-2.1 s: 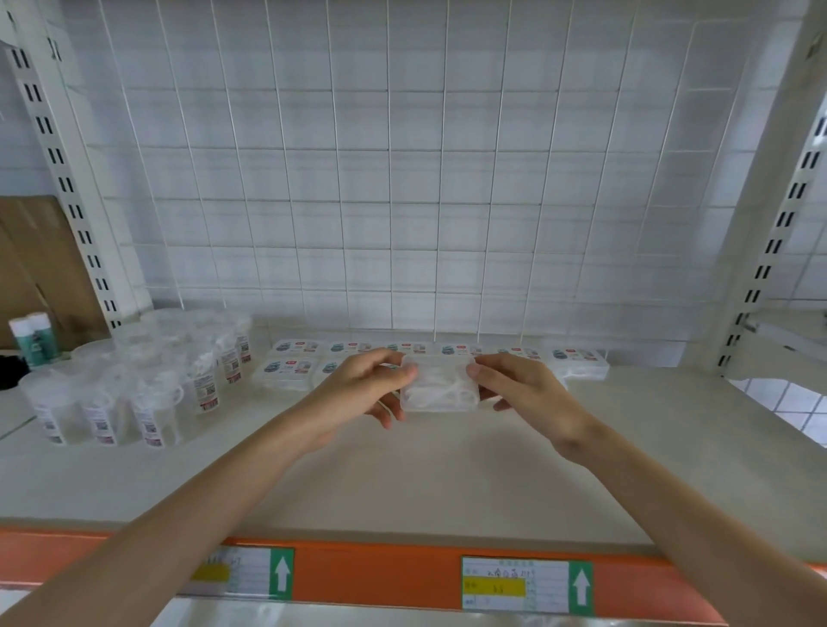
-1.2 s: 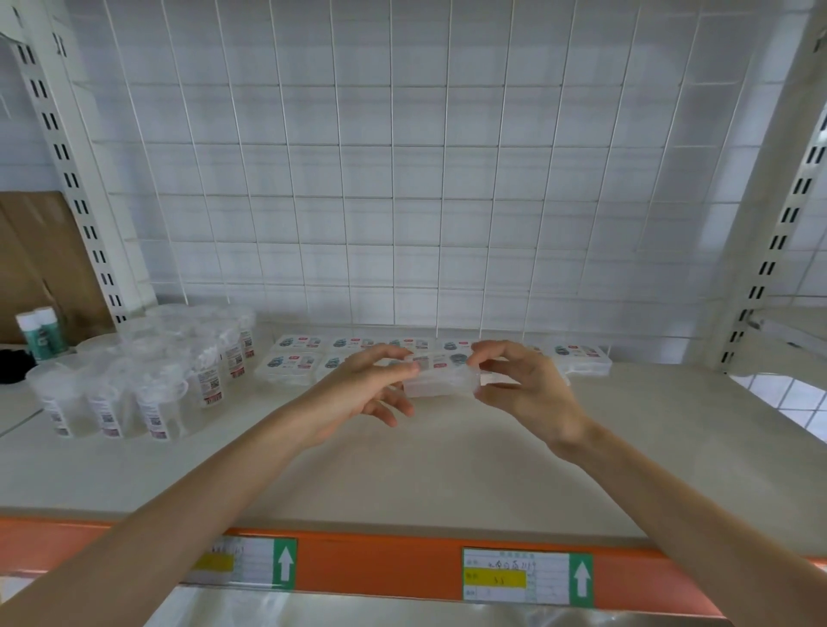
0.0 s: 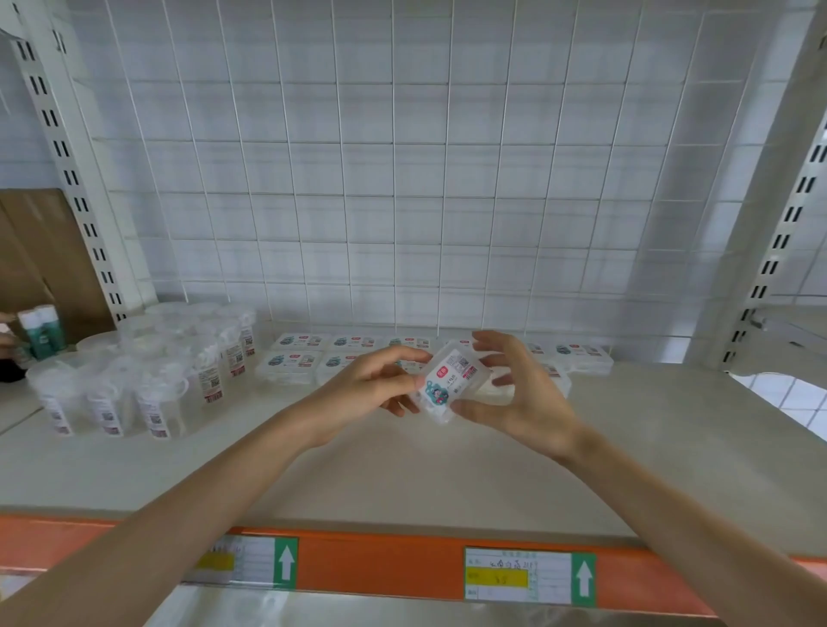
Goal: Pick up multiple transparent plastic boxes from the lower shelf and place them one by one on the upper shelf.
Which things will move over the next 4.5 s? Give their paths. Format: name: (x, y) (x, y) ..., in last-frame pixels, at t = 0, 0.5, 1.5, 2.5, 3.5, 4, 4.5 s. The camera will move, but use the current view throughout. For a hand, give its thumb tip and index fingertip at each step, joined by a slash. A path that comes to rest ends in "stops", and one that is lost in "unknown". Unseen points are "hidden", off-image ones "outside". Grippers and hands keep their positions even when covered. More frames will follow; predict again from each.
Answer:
clear plastic box with label: (450, 380) (441, 401) (610, 381) (597, 379) (605, 382) stops
left hand: (422, 378)/(436, 358) (420, 371)/(444, 372) (560, 409)/(543, 366) (561, 410)/(542, 366) (396, 556)/(369, 449) outside outside
right hand: (451, 408)/(468, 341) (453, 430)/(456, 393) (619, 405)/(623, 378) (602, 394)/(595, 367) (496, 484)/(511, 416) outside outside

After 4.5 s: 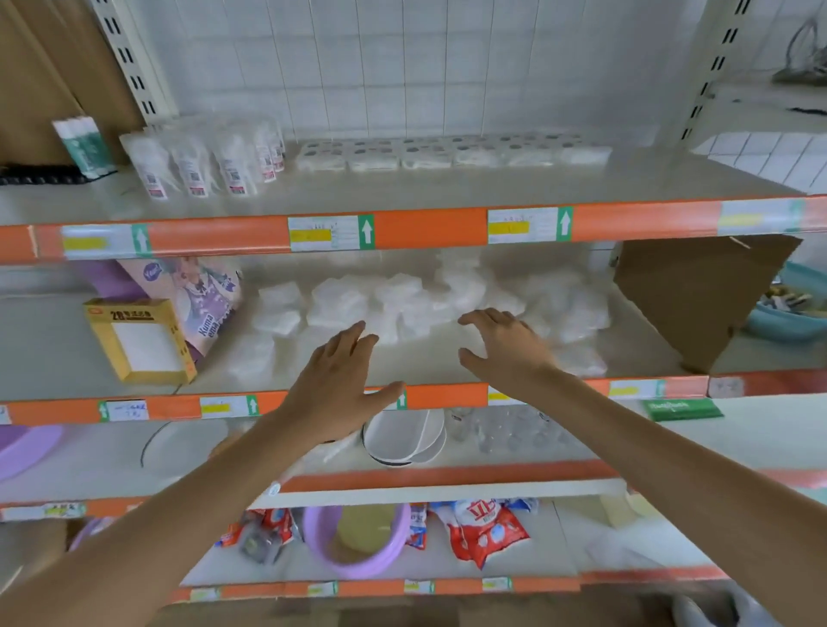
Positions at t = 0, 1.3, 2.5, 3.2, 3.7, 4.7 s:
clear plastic box with label: (421, 310) (412, 301) (378, 349) (344, 173) (364, 150) (386, 129)
clear plastic box with label: (465, 292) (458, 291) (456, 338) (447, 168) (440, 165) (429, 165)
left hand: (403, 377)/(376, 331) (415, 314)/(400, 291) (377, 373)/(374, 324) (353, 203)/(340, 145) (374, 171)/(359, 130) (398, 151)/(385, 106)
right hand: (461, 347)/(461, 315) (452, 300)/(460, 278) (450, 355)/(459, 311) (440, 181)/(456, 143) (426, 177)/(426, 157) (399, 100)/(399, 109)

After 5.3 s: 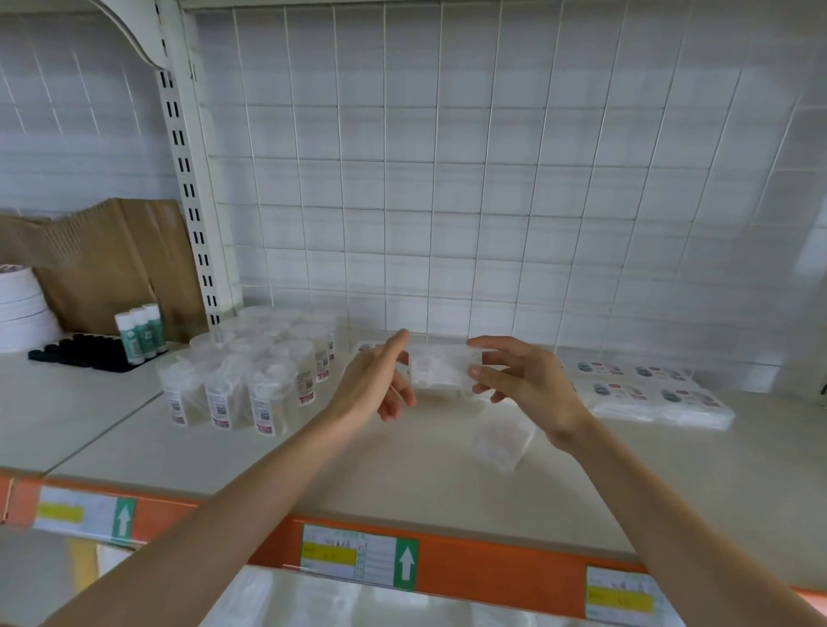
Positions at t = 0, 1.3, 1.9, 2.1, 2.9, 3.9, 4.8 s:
clear plastic box with label: (443, 366) (458, 365) (435, 380) (434, 384) (381, 403) (366, 395) (370, 396)
clear plastic box with label: (503, 438) (503, 438) (503, 438) (503, 438) (503, 438) (503, 438) (477, 448)
left hand: (406, 330)/(411, 360) (447, 378)/(437, 358) (410, 349)/(426, 357) (439, 373)/(436, 361) (392, 421)/(391, 372) (385, 411)/(383, 387) (400, 400)/(399, 371)
right hand: (470, 369)/(468, 344) (473, 376)/(472, 355) (460, 403)/(459, 351) (455, 409)/(460, 372) (468, 417)/(470, 401) (463, 424)/(456, 413) (481, 483)/(454, 429)

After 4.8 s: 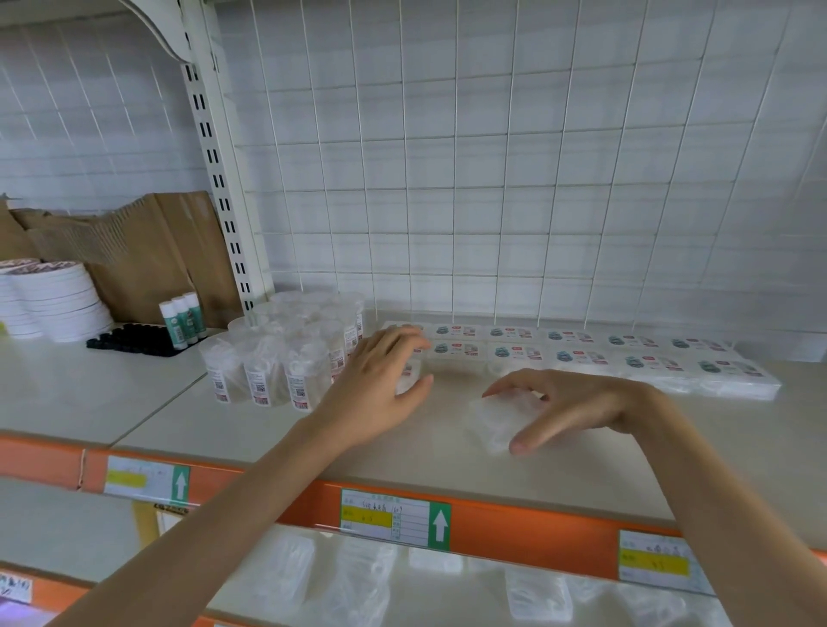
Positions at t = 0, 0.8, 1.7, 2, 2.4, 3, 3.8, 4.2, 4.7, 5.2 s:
clear plastic box with label: (399, 371) (381, 375) stops
clear plastic box with label: (507, 418) (478, 353) (461, 352) (469, 362) (478, 370) (468, 376) (471, 387) (465, 389) (456, 380) (457, 379)
left hand: (429, 375)/(426, 347) (444, 357)/(448, 359) (430, 331)/(436, 328) (434, 359)/(442, 339) (447, 360)/(446, 335) (432, 363)/(447, 362) (412, 345)/(417, 326) (407, 385)/(414, 362) (408, 393)/(415, 362) (425, 387)/(416, 345)
right hand: (511, 452)/(483, 402) (504, 328)/(502, 332) (496, 374)/(489, 353) (498, 343)/(501, 348) (494, 355)/(485, 337) (480, 388)/(482, 341) (471, 400)/(479, 375) (472, 402)/(466, 388) (459, 414)/(451, 376) (458, 385)/(462, 346)

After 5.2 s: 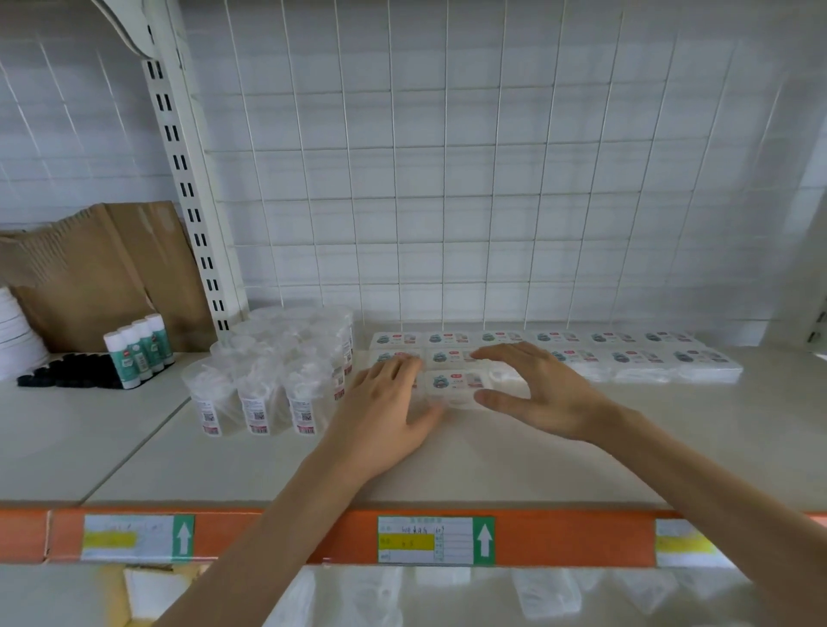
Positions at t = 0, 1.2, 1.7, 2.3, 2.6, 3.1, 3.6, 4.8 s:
clear plastic box with label: (442, 575) (442, 575) (442, 575) (478, 553) (495, 543) (495, 552) outside (610, 560)
clear plastic box with label: (548, 592) (548, 592) (548, 592) (548, 592) (542, 585) (550, 592) outside (741, 545)
left hand: (441, 398)/(424, 356) outside outside (509, 555)/(486, 497) (490, 548)/(484, 509) (492, 567)/(483, 527) outside/(490, 588) (619, 600)/(574, 488)
right hand: (476, 393)/(470, 353) outside outside (546, 614)/(538, 565) (538, 607)/(540, 565) (540, 622)/(547, 574) outside/(584, 622) (750, 616)/(721, 510)

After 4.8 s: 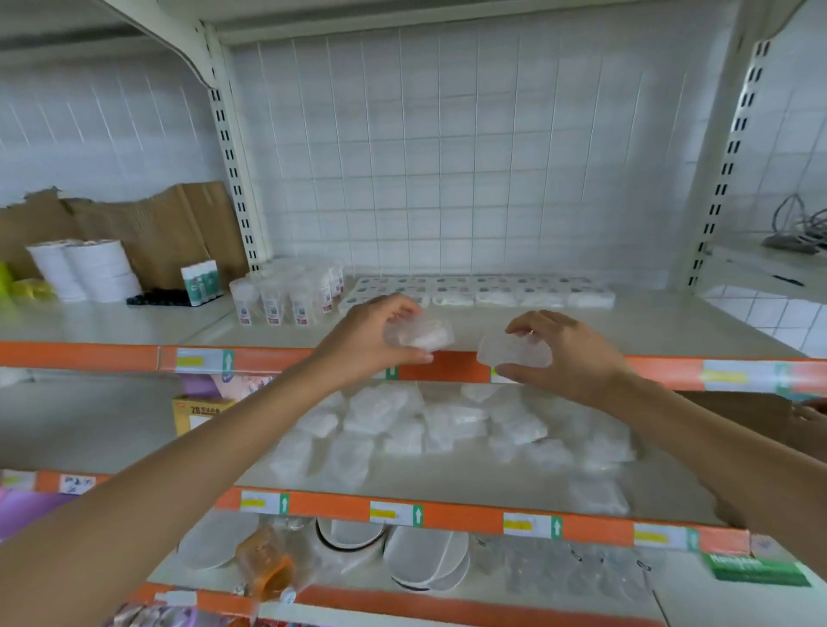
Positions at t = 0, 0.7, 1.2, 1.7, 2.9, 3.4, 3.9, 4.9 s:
clear plastic box with label: (421, 332) (453, 266) (459, 261) (460, 253) (467, 265) (457, 280) (458, 278) (452, 301)
clear plastic box with label: (513, 349) (510, 325) stops
left hand: (432, 359)/(423, 315) (460, 280)/(456, 254) (464, 275)/(463, 245) (420, 222)/(429, 248) (451, 255)/(455, 254) (446, 262)/(455, 267) (442, 260)/(443, 267) (428, 294)/(419, 281)
right hand: (497, 369)/(506, 333) (485, 325)/(484, 304) (464, 249)/(468, 248) (473, 255)/(472, 240) (470, 268)/(469, 255) (460, 288)/(458, 263) (460, 293)/(457, 270) (452, 310)/(449, 295)

